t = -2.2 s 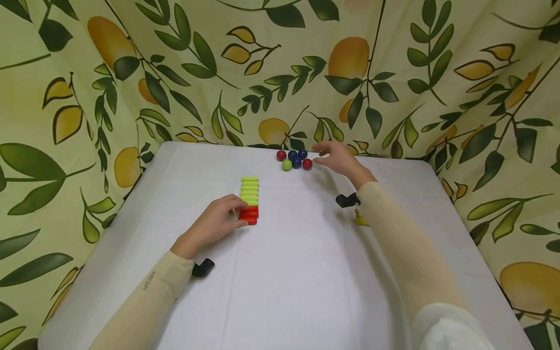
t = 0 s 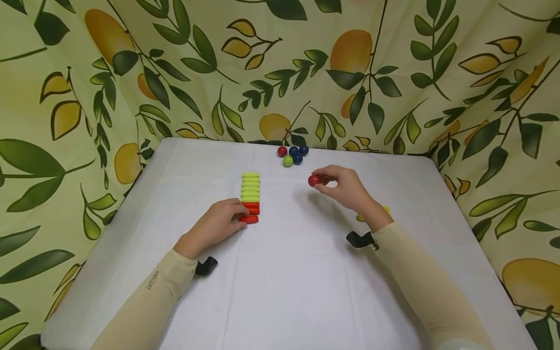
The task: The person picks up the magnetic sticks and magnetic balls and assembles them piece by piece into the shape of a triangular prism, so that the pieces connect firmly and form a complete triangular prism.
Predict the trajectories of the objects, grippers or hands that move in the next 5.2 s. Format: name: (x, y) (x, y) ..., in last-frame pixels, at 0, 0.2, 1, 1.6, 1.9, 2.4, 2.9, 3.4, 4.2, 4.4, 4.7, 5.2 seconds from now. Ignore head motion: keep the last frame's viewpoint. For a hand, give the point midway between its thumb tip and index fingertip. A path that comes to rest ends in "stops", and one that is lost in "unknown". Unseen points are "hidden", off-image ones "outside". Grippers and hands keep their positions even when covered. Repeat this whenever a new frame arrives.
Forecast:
red magnetic ball: (313, 181) (312, 196) (309, 221) stops
red magnetic stick: (249, 220) (249, 220) (250, 220) (251, 222) (253, 223) (269, 216) (284, 217) (289, 218) stops
left hand: (249, 223) (250, 222) (250, 224) (252, 225) (254, 226) (271, 220) (287, 220) (292, 220) (287, 202) (285, 181) (290, 162) (295, 165)
right hand: (317, 181) (315, 196) (311, 223) stops

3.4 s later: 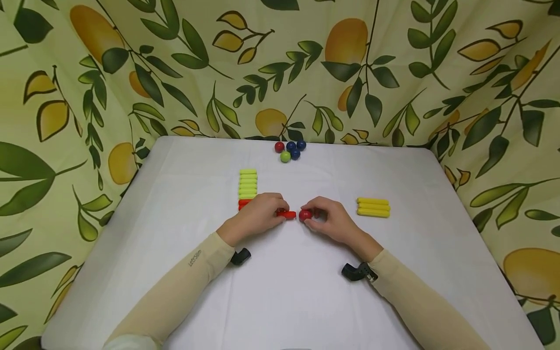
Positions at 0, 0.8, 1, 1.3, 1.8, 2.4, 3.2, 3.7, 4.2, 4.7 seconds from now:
green magnetic ball: (285, 157) (285, 157) (285, 157) (285, 157) (287, 160) (286, 169) (274, 197) (270, 212) (274, 218) (277, 213)
left hand: (290, 217) (284, 199) (282, 177) (287, 158) (292, 160) (290, 170) (277, 199) (273, 216) (275, 221) (278, 215)

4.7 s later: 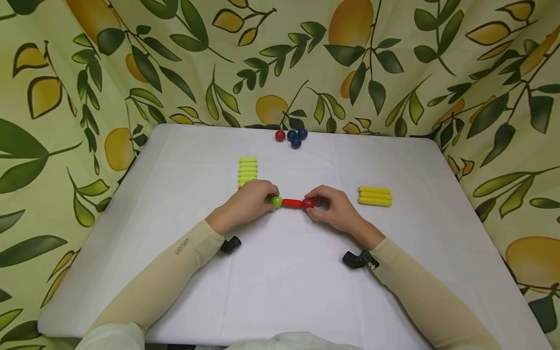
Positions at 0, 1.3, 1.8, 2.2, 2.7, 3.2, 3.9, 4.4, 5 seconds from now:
red magnetic stick: (293, 203) (296, 193) (296, 193) stops
green magnetic ball: (277, 201) (285, 184) (287, 183) (289, 181) (292, 180) stops
red magnetic stick: (249, 198) (249, 198) (250, 197) (250, 200) (256, 198) (277, 200) (290, 203) stops
left hand: (278, 205) (252, 188) (250, 201) (250, 202) (258, 203) (282, 205) (295, 205) stops

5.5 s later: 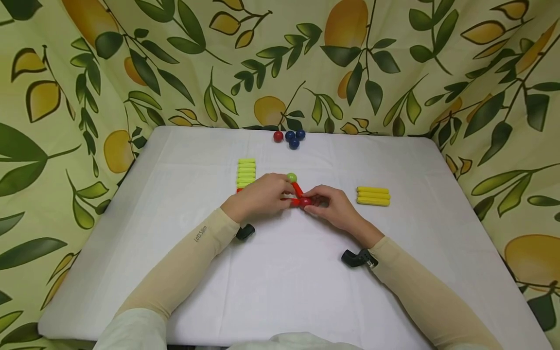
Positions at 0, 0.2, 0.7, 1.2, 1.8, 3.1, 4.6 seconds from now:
blue magnetic ball: (294, 144) (294, 144) (294, 144) (295, 145) (292, 151) (266, 170) (274, 200)
left hand: (296, 199) (292, 174) (296, 139) (299, 146) (295, 148) (267, 168) (275, 201)

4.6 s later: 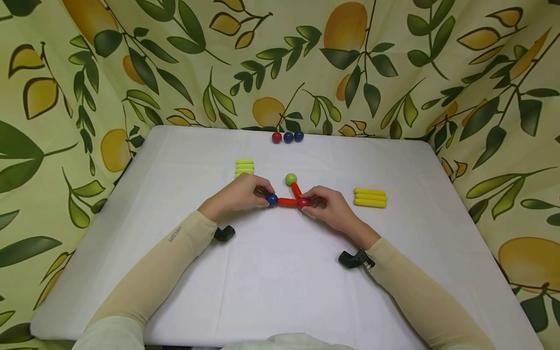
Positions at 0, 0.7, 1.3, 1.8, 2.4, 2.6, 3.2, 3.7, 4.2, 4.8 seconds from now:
red magnetic ball: (303, 203) (302, 208) (296, 217) stops
red magnetic stick: (297, 191) (299, 194) (298, 200) stops
green magnetic ball: (291, 180) (297, 182) (300, 190) stops
red magnetic stick: hidden hidden hidden hidden (248, 192) (247, 192) (247, 193) (251, 189) (264, 181) (291, 182)
left hand: (273, 202) (275, 199) (276, 197) (265, 184) (248, 194) (247, 195) (247, 195) (251, 194) (266, 184) (292, 184)
right hand: (305, 206) (301, 211) (296, 222) (306, 203) (306, 188) stops

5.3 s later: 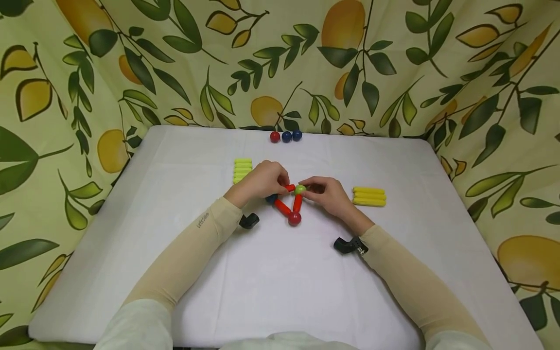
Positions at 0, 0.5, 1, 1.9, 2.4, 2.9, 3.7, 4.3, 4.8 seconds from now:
lime green magnetic stick: (244, 187) (244, 187) (244, 187) (244, 187) (244, 187) (245, 187) (248, 190) (282, 166) (299, 172)
left hand: (290, 190) (290, 194) (290, 192) (281, 173) (248, 175) (245, 186) (249, 190) (285, 167) (302, 171)

